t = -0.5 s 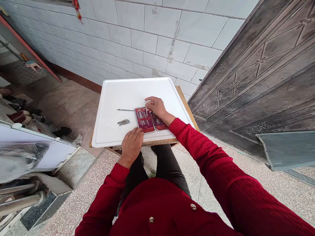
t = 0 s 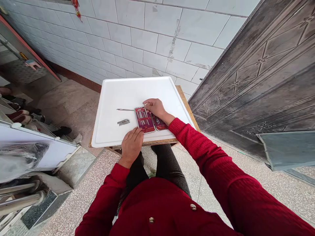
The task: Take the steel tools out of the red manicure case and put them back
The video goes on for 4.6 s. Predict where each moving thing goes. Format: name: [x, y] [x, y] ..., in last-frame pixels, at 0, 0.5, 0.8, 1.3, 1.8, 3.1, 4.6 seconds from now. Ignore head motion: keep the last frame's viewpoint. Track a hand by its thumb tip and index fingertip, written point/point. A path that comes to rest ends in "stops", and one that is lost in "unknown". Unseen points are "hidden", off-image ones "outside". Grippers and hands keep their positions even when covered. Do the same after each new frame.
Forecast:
slim steel manicure pick: [146, 110] [146, 112] [147, 115] [147, 117] [147, 119] [147, 119] hidden
right hand: [144, 107]/[142, 105] [147, 107]/[143, 109] [147, 110]/[143, 110] [147, 116]/[144, 114] [148, 124]/[145, 119] [149, 123]/[146, 121] [143, 124]/[144, 122]

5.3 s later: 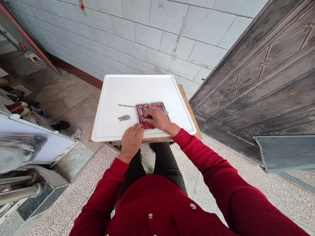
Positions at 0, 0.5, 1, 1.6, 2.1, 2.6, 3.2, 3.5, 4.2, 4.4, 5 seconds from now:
long steel cuticle pusher: [127, 106] [127, 106] [127, 106] [127, 106] [127, 106] [127, 106] [127, 106] [126, 106] [126, 106] [125, 98] [146, 104]
right hand: [144, 119]/[146, 119] [144, 118]/[145, 119] [147, 110]/[148, 113] [146, 111]/[148, 113] [146, 110]/[148, 113] [130, 107]/[129, 107] [131, 106]/[129, 104] [128, 106]/[126, 104] [130, 107]/[127, 106] [129, 103]/[126, 101] [147, 107]/[144, 95]

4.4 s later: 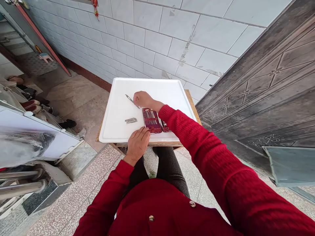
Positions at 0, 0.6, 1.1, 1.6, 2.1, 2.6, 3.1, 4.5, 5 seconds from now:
long steel cuticle pusher: [132, 101] [154, 107] [153, 106] [153, 108] [154, 108] [155, 112] [154, 115] hidden hidden
right hand: [137, 105]/[134, 104] [155, 111]/[152, 99] [155, 111]/[152, 98] [154, 111]/[150, 100] [157, 107]/[152, 102] [157, 105]/[152, 106] [156, 106]/[152, 107] [134, 120]/[134, 122] [134, 121]/[132, 123]

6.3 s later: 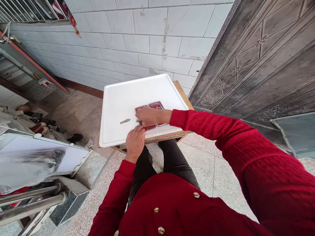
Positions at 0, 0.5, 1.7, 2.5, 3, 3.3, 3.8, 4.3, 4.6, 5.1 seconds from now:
small steel nail clipper: [140, 120] [148, 126] [147, 127] hidden hidden hidden hidden hidden hidden hidden
slanted steel nail clipper: [125, 121] [125, 121] [125, 121] [122, 122] [136, 121] [145, 121] [147, 122] stops
right hand: [143, 122]/[141, 120] [154, 125]/[152, 126] [146, 128]/[149, 130] [126, 123]/[125, 123] unknown

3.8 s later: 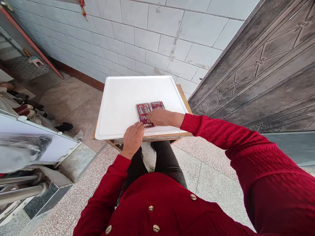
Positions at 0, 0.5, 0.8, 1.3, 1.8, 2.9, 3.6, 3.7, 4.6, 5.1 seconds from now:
left hand: [143, 130]/[146, 126] [142, 131]/[145, 126] [142, 131]/[146, 126] [142, 131]/[145, 126] [143, 130]/[145, 126] [142, 128]/[143, 124] [137, 116]/[138, 113] [136, 104]/[137, 104] [140, 103]/[143, 105] [140, 103]/[144, 106]
right hand: [152, 121]/[151, 123] [154, 122]/[152, 122] [153, 123]/[152, 122] [153, 122]/[152, 122] [151, 122]/[149, 123] [165, 98]/[162, 99] [165, 98]/[162, 100] [165, 98]/[162, 100] [159, 104]/[159, 102] [160, 102]/[160, 103]

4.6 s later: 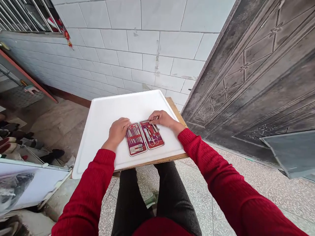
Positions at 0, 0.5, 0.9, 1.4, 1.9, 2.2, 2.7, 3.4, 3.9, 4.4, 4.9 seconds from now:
steel cuticle nipper: [155, 128] [155, 128] [155, 128] [155, 128] [153, 127] [150, 124] [151, 116] [147, 117] stops
large steel nail clipper: [147, 134] [147, 134] [147, 134] [147, 134] [147, 134] [147, 134] [147, 134] [146, 134] [154, 127] [152, 116] [151, 112]
right hand: [149, 124]/[149, 121] [150, 121]/[151, 122] [157, 115]/[158, 116] [152, 121]/[155, 122] [152, 120]/[156, 122] [155, 118]/[156, 121] [157, 112]/[159, 113] [145, 138]/[153, 140] [156, 128]/[164, 131] [154, 117]/[158, 120] [155, 112]/[158, 116]

